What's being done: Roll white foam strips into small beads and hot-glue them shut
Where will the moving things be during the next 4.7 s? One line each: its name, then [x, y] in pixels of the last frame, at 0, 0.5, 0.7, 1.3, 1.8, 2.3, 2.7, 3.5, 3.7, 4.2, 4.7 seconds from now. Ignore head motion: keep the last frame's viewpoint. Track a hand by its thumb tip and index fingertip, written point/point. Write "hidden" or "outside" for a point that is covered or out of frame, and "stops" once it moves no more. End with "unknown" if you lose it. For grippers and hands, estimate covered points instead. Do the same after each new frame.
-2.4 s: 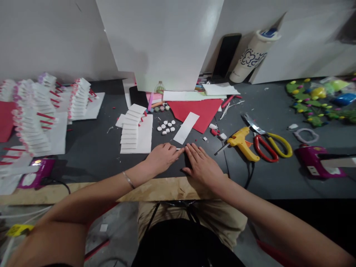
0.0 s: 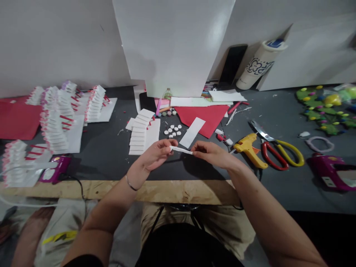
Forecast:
narrow white foam strip: [181, 151] [177, 143] [177, 144] [177, 139] [181, 143] [183, 142] [185, 142] [186, 146] [185, 145] [186, 146] [189, 146]
left hand: [173, 149]/[168, 151] [173, 131]/[173, 131] [174, 133]/[174, 133] [175, 134]/[174, 134] [180, 137]/[178, 137] [183, 140]/[181, 140] [186, 142]/[183, 141] [188, 146]/[187, 143] [186, 146]/[185, 143] [186, 145]/[185, 145] [187, 149]/[190, 147]
right hand: [193, 154]/[193, 155] [185, 158]/[183, 158] [183, 159]/[182, 160] [185, 149]/[182, 153] [184, 152]/[180, 155] [187, 147]/[184, 150] [187, 147]/[183, 147] [189, 150]/[184, 150] [188, 151]/[184, 151] [188, 151]/[185, 152] [190, 148]/[187, 150]

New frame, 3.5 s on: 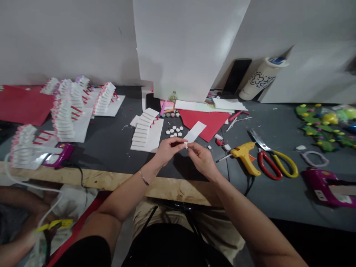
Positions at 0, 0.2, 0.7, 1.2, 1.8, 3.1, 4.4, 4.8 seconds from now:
left hand: [187, 146]/[186, 143] [185, 145]/[185, 143] [185, 145]/[185, 145] [186, 148]/[189, 147] [184, 147]/[185, 147] [186, 146]/[187, 145] [183, 152]/[181, 152] [187, 149]/[190, 146]

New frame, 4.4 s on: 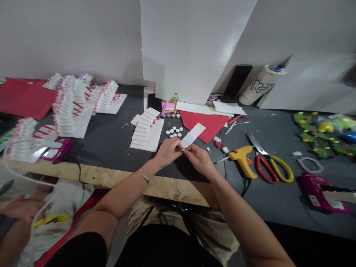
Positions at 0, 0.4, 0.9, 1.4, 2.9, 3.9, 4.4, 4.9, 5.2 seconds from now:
left hand: [183, 152]/[180, 152] [186, 149]/[189, 147] [185, 146]/[187, 145] [186, 145]/[189, 143] [187, 148]/[182, 148] [187, 147]/[186, 145] [189, 149]/[184, 146] [189, 151]/[187, 147] [190, 152]/[183, 149]
right hand: [183, 151]/[184, 155] [187, 146]/[187, 152] [188, 146]/[188, 151] [188, 146]/[187, 150] [185, 150]/[185, 152] [190, 146]/[189, 150] [188, 148]/[185, 150] stops

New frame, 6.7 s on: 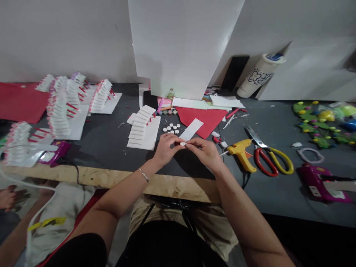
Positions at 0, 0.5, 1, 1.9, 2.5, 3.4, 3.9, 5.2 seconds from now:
narrow white foam strip: [183, 144] [183, 146] [183, 145] [184, 144] [182, 146] [185, 147] [185, 144] [178, 134]
left hand: [186, 146]/[184, 143] [188, 148]/[183, 145] [188, 147]/[185, 144] [189, 147]/[184, 145] [190, 150]/[182, 147] [185, 148]/[189, 144] [187, 146]/[188, 143] [180, 137]/[180, 134]
right hand: [186, 146]/[184, 146] [185, 146]/[183, 147] [188, 144]/[187, 146] [188, 144]/[186, 146] [186, 145]/[184, 149] [187, 146]/[187, 150] [189, 144]/[187, 146] [194, 137]/[191, 131]

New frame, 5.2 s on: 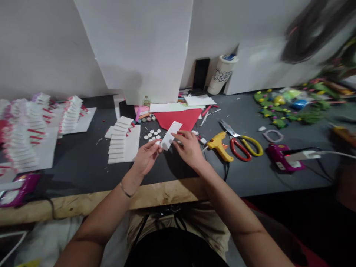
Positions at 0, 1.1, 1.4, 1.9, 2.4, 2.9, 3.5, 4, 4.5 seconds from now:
yellow hot glue gun: [217, 143] [188, 155] [179, 158] [181, 158] stops

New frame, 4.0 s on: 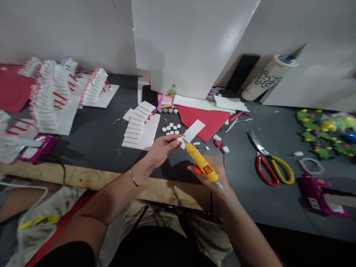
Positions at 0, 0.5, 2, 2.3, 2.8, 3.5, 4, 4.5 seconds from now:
narrow white foam strip: [180, 139] [180, 139] [183, 142] [183, 142] [182, 142] [186, 149] [186, 152] [187, 152]
yellow hot glue gun: [201, 162] [202, 161] [202, 166] [202, 166] [227, 163] [242, 154] stops
left hand: [183, 142]/[183, 138] [182, 142]/[183, 137] [185, 145]/[186, 141] [184, 145]/[185, 140] [185, 145]/[185, 141] [189, 153]/[188, 149] [190, 155]/[189, 152] [190, 156]/[189, 152]
right hand: [187, 166]/[198, 170] [188, 165]/[198, 169] [189, 169]/[202, 173] [189, 169]/[202, 174] [208, 165]/[213, 169] [227, 156]/[226, 162] stops

